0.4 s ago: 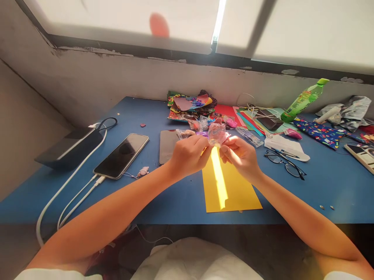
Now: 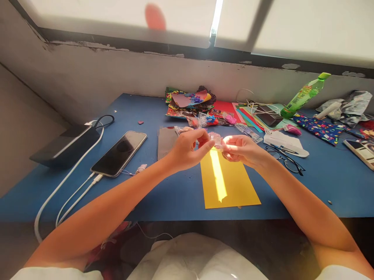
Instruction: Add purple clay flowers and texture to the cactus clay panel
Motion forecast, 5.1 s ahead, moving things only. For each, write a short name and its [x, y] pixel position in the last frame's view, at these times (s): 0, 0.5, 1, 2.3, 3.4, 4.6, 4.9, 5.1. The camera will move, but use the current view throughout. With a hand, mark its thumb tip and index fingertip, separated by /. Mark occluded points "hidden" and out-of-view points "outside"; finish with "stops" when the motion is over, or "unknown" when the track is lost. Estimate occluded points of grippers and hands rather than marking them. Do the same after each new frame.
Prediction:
small clear plastic bag: [216, 141] [214, 136] [214, 134] [211, 137] [211, 142] [215, 139] [212, 141] [214, 142]
pink clay lump: [214, 138] [213, 133] [212, 130] [210, 134] hidden [215, 134] [210, 136] [214, 136]
left hand: [214, 143]/[206, 150] [212, 148]/[206, 153] [206, 144]/[204, 151] [211, 144]/[212, 150] [210, 146]/[209, 149] [213, 148]/[212, 148] [212, 148]/[214, 150] [211, 150]/[212, 152]
right hand: [221, 147]/[224, 151] [220, 144]/[222, 146] [222, 140]/[222, 130] [217, 142]/[215, 142] [210, 147]/[214, 150] [216, 150]/[219, 153] [216, 153]/[214, 151] [216, 153]/[218, 152]

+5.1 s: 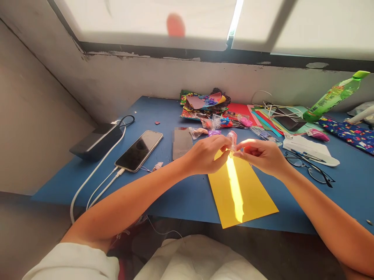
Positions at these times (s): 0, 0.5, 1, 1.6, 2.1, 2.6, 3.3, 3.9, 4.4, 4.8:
small clear plastic bag: [232, 143] [235, 145] [235, 138] [236, 144] [226, 137] [231, 138] [227, 136] [224, 148] [228, 143] [231, 141]
pink clay lump: [232, 138] [236, 140] [236, 133] [243, 141] [226, 131] [234, 133] [228, 132] [220, 144] [228, 140] [231, 138]
yellow paper sheet: [240, 186] [237, 188] [235, 178] stops
left hand: [228, 151]/[230, 153] [235, 154]/[230, 155] [232, 150]/[228, 152] [225, 151]/[219, 158] [221, 147]/[215, 157] [222, 143]/[213, 152] [224, 145]/[215, 157] [228, 157]/[218, 167] [222, 147]/[213, 158] [227, 148]/[220, 159]
right hand: [234, 155]/[235, 154] [233, 157]/[239, 158] [235, 147]/[242, 154] [234, 153]/[234, 155] [236, 149]/[232, 146] [235, 151]/[233, 147] [236, 148]/[235, 146] [236, 150]/[241, 157] [233, 151]/[232, 153] [237, 149]/[244, 157]

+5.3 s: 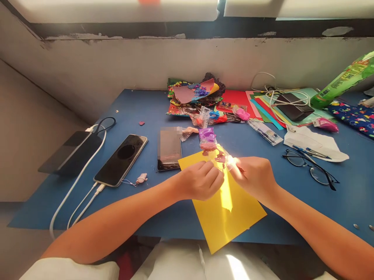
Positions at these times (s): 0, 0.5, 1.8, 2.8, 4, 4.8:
small clear plastic bag: [215, 155] [218, 149] [219, 155] [217, 156] [217, 148] [215, 165]
pink clay lump: [210, 148] [217, 142] [224, 149] [243, 149] [247, 144] [233, 153]
yellow paper sheet: [220, 198] [219, 198] [204, 197] stops
left hand: [219, 174]/[214, 177] [219, 163]/[211, 170] [208, 160]/[205, 166] [217, 162]/[221, 162] [208, 148]/[204, 145] [216, 161]/[218, 151]
right hand: [231, 159]/[245, 178] [226, 165]/[235, 180] [227, 171]/[225, 171] [255, 149]/[260, 151] [247, 143]/[243, 134] [229, 155]/[225, 148]

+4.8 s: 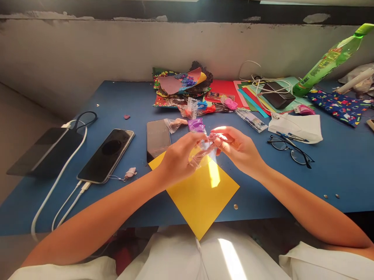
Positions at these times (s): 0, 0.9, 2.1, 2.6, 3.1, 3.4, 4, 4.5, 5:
small clear plastic bag: [203, 152] [201, 162] [201, 163] [191, 147] [197, 154] [200, 160] [215, 136] [207, 147] [204, 146]
pink clay lump: [219, 138] [212, 146] [226, 133] [231, 135] [224, 143] [228, 143] [239, 135] [227, 155] hidden
left hand: [204, 148]/[205, 139] [206, 151]/[198, 157] [205, 153]/[194, 159] [208, 143]/[197, 151] [207, 151]/[205, 150] [207, 155]/[201, 157] [200, 147]/[186, 156] [217, 159]/[211, 152] [208, 149]/[210, 154]
right hand: [215, 140]/[212, 135] [216, 146]/[212, 144] [226, 139]/[216, 138] [238, 136]/[231, 131] [229, 145]/[227, 142] [227, 143]/[225, 143] [224, 135]/[228, 141] [213, 152]/[216, 157] [210, 147]/[215, 149]

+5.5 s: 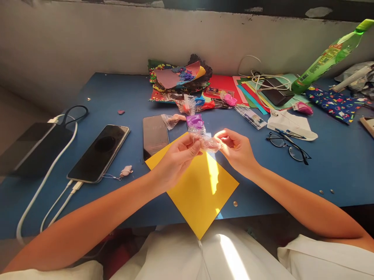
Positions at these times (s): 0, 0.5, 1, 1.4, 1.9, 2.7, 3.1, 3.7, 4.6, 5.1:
small clear plastic bag: [209, 142] [208, 144] [212, 153] [207, 144] [203, 138] [209, 148] [203, 150] [213, 156] [196, 125] [190, 121]
pink clay lump: hidden hidden hidden hidden [243, 129] [255, 131] hidden hidden hidden hidden
left hand: [207, 141]/[202, 146] [207, 142]/[206, 148] [210, 152]/[220, 166] [201, 141]/[206, 151] [197, 134]/[213, 134] [211, 147]/[199, 152] [205, 152]/[198, 151] [218, 164]/[212, 160] [189, 140]/[188, 144] [185, 136]/[187, 131]
right hand: [206, 142]/[217, 145] [211, 139]/[218, 144] [210, 144]/[217, 148] [223, 131]/[220, 137] [238, 138]/[237, 127] [249, 115]/[248, 139] [211, 143]/[208, 146] [209, 160]/[225, 163] [200, 132]/[203, 136] [190, 144]/[191, 145]

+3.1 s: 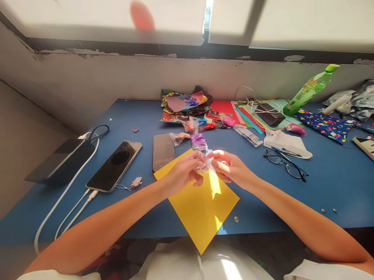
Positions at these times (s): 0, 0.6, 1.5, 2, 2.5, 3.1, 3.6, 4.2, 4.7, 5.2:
small clear plastic bag: [205, 163] [213, 169] [200, 144] [195, 140] [205, 145] [197, 144] [200, 150] [199, 153] [203, 146] [200, 143]
left hand: [206, 165]/[200, 165] [217, 176]/[212, 172] [194, 155]/[193, 158] [190, 152]/[192, 148] [198, 156]/[198, 159] [198, 150]/[190, 159] [207, 158]/[198, 159] [203, 159]/[189, 163] [194, 154]/[193, 159] [197, 155]/[199, 155]
right hand: [211, 158]/[209, 161] [210, 172]/[224, 175] [203, 149]/[205, 152] [194, 158]/[195, 160] [206, 151]/[209, 158] [203, 152]/[205, 153] [207, 156]/[208, 152] [201, 164]/[209, 161] [208, 154]/[213, 162] [205, 154]/[208, 158]

